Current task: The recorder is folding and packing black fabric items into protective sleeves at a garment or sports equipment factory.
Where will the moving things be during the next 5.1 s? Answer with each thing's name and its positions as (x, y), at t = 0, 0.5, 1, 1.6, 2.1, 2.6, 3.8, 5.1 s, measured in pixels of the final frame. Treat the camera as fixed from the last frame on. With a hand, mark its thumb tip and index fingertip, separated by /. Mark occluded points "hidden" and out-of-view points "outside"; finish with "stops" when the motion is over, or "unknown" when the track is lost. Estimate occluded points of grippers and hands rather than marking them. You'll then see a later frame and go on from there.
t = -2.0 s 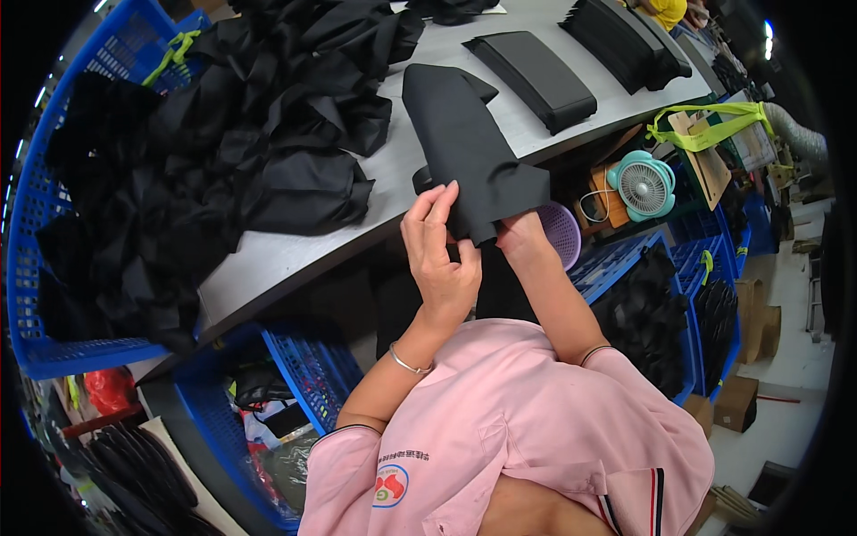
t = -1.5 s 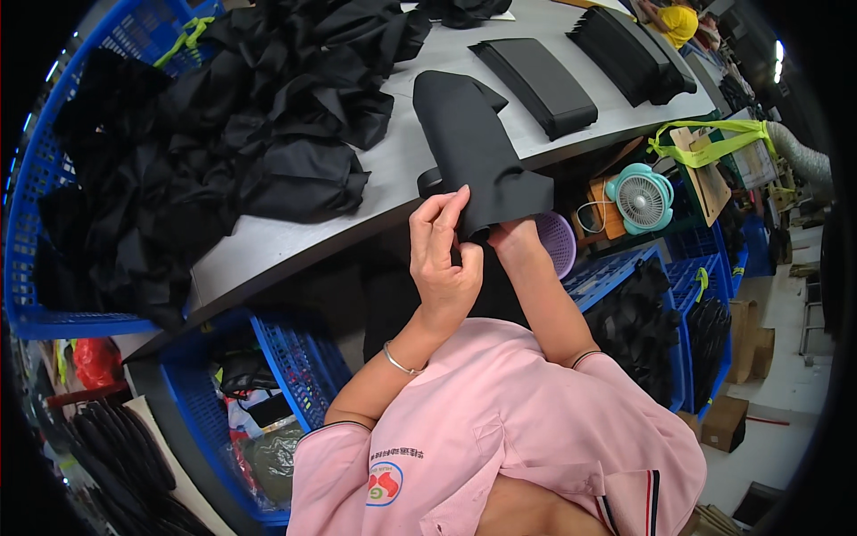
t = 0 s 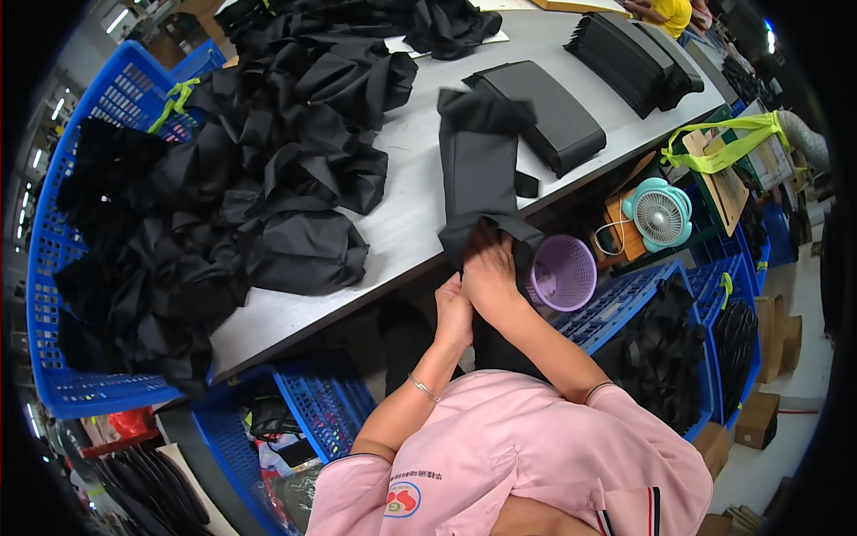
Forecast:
black fabric sleeve with loop: (482, 174) (478, 212) (479, 266) (501, 310) (545, 321) (632, 380) hidden hidden
black fabric sleeve with loop: (305, 251) (305, 251) (305, 251) (305, 251) (305, 251) (305, 251) (384, 234) (474, 196)
left hand: (476, 280)/(476, 279) (485, 311)/(489, 305) (458, 268)/(466, 257) (484, 291)/(487, 283) (518, 315)/(516, 302) (480, 315)/(478, 305) (440, 284)/(415, 265) (494, 268)/(504, 256)
right hand: (463, 265)/(457, 244) (466, 283)/(471, 279) (541, 310)/(544, 294) (540, 304)/(544, 304) (583, 318)/(582, 303) (657, 394)/(670, 393) (449, 264)/(440, 263) (482, 277)/(480, 273)

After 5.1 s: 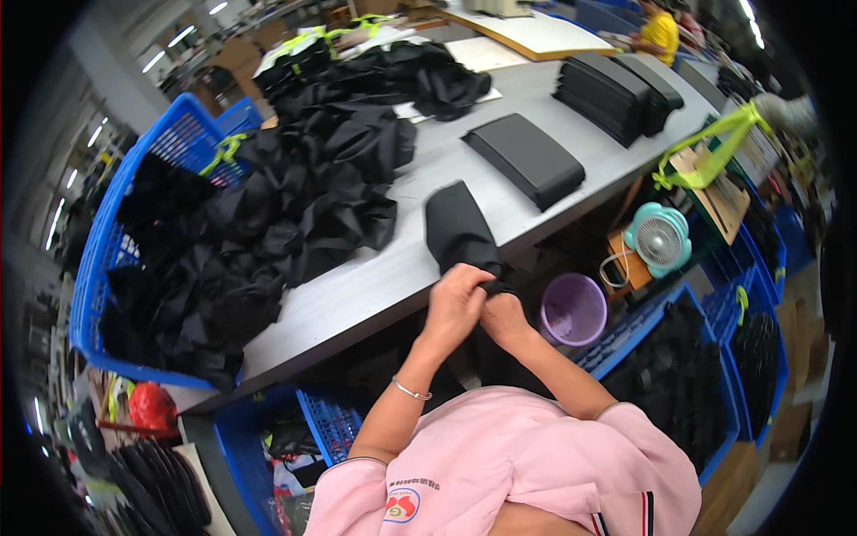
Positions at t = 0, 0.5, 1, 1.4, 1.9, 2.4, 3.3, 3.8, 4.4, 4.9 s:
black fabric sleeve with loop: (463, 234) (467, 254) (513, 299) (512, 250) (495, 263) (472, 269) (467, 315) (487, 267) (425, 327) (432, 328)
left hand: (477, 288)/(484, 277) (510, 326)/(514, 317) (514, 301)/(480, 240) (513, 306)/(510, 292) (464, 237)/(468, 240) (433, 256)/(432, 252) (440, 287)/(454, 278) (475, 311)/(485, 301) (440, 264)/(418, 249) (457, 308)/(452, 274)
right hand: (477, 305)/(475, 301) (434, 259)/(431, 250) (482, 250)/(466, 229) (489, 205)/(489, 197) (472, 255)/(463, 255) (520, 293)/(504, 289) (487, 262)/(496, 290) (478, 310)/(469, 299) (482, 323)/(477, 327) (491, 291)/(477, 290)

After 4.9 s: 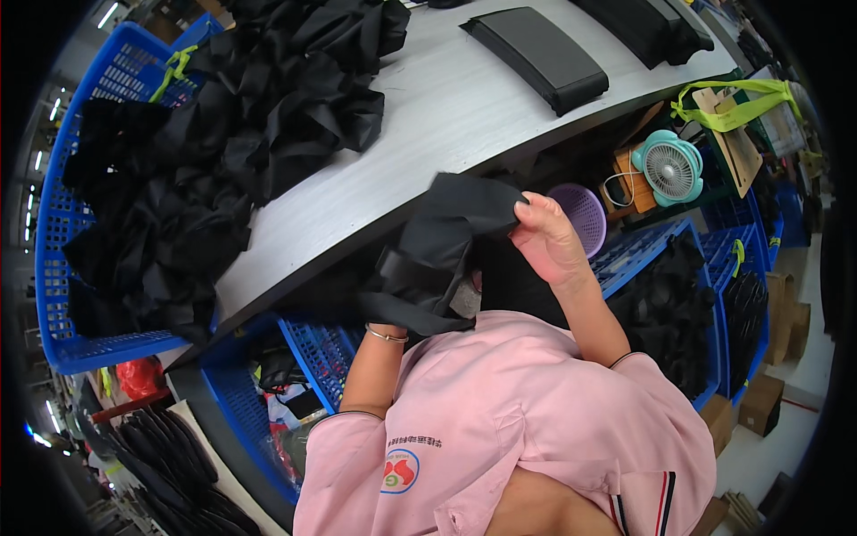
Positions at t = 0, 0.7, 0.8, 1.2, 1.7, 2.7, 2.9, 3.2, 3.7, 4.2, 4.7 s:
black fabric sleeve with loop: (435, 248) (443, 260) (444, 262) (443, 262) (421, 179) (437, 111) (443, 114) (448, 112) (434, 110) (425, 107) (442, 79)
left hand: (467, 224)/(461, 180) (493, 253)/(500, 217) (503, 253)/(512, 220) (469, 265)/(475, 236) (402, 222)/(406, 188) (452, 145)/(453, 143) (428, 136)/(421, 128) (422, 146)/(421, 135) (411, 154)/(418, 140) (394, 149)/(402, 134) (453, 150)/(445, 125)
right hand: (512, 205)/(493, 202) (496, 203)/(494, 180) (501, 202)/(495, 183) (497, 230)/(488, 212) (516, 152)/(525, 148) (478, 137)/(479, 131) (493, 149)/(474, 136) (440, 191)/(449, 173) (498, 156)/(483, 133) (495, 149)/(474, 126) (462, 149)/(453, 131)

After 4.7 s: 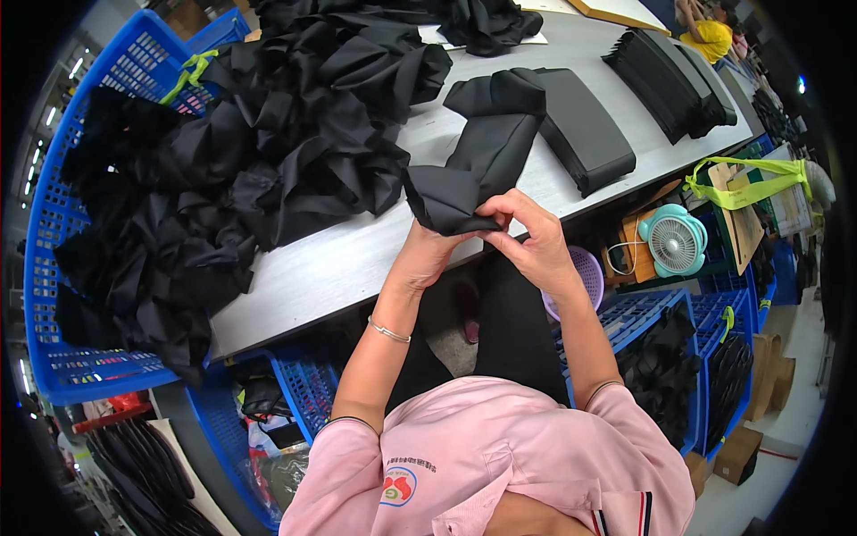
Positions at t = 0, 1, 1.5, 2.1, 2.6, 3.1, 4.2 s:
black fabric sleeve with loop: (482, 154) (473, 208) (471, 177) (479, 173) (479, 173) (479, 173) (476, 189)
dark gray padding panel: (578, 121) (578, 121) (574, 115) (527, 210) (476, 277) (502, 292) (511, 295)
left hand: (480, 232)/(475, 202) (515, 238)/(494, 180) (501, 163)/(479, 141) (501, 250)/(514, 219) (488, 308)/(496, 259) (529, 312)/(522, 288) (438, 248)/(458, 238)
right hand: (491, 234)/(486, 216) (496, 288)/(516, 282) (570, 153)/(590, 136) (552, 259)/(557, 246) (531, 337)/(526, 337) (527, 339)/(526, 318) (535, 319)/(535, 300)

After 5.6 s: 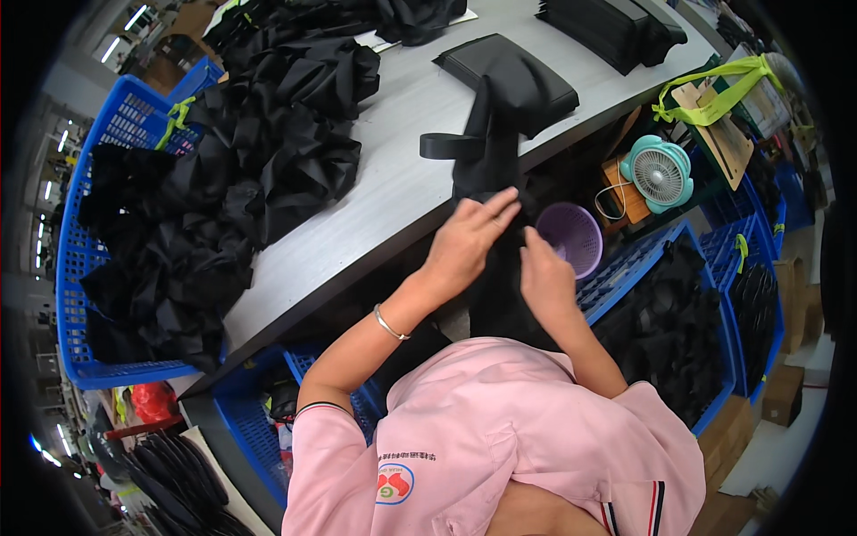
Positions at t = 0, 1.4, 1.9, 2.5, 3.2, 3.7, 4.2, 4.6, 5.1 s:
black fabric sleeve with loop: (487, 154) (462, 185) (457, 184) (458, 181) (457, 166) (452, 162) (434, 141) (444, 154) (445, 152)
left hand: (480, 236)/(516, 206) (477, 267)/(435, 211) (452, 251)/(449, 215) (452, 261)/(452, 222) (451, 253)/(437, 211) (440, 244)/(444, 230) (465, 229)/(473, 224) (431, 222)/(407, 214) (397, 206)/(402, 182)
right hand: (525, 252)/(527, 227) (485, 196)/(472, 183) (489, 199)/(472, 189) (483, 196)/(472, 188) (477, 177)/(469, 166) (448, 221)/(442, 201) (428, 211)/(430, 198) (436, 208)/(440, 207) (441, 205)/(438, 189)

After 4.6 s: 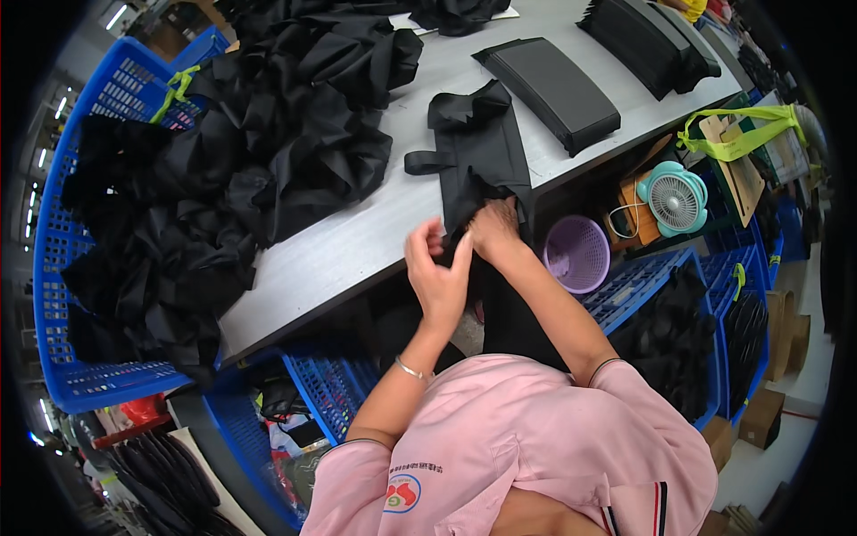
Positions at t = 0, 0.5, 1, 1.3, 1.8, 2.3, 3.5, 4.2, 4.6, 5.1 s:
black fabric sleeve with loop: (479, 161) (486, 162) (471, 186) (467, 206) (620, 287) hidden hidden hidden hidden hidden
black fabric sleeve with loop: (321, 181) (321, 181) (321, 181) (321, 181) (321, 181) (321, 181) (430, 213) (551, 303) (530, 303) (537, 229)
left hand: (466, 237)/(440, 225) (431, 216)/(441, 191) (505, 213)/(504, 182) (464, 165)/(449, 134) (557, 311)/(575, 281) (676, 495)/(663, 507) (461, 297)/(470, 286) (518, 271)/(512, 244) (494, 278)/(494, 275) (570, 342)/(559, 298)
right hand: (462, 217)/(465, 216) (468, 214)/(466, 196) (465, 272)/(473, 266) (454, 285)/(457, 278) (579, 325)/(582, 324) (586, 353)/(589, 354) (438, 274)/(431, 266) (500, 223)/(479, 193) (456, 218)/(443, 214) (513, 213)/(504, 211)

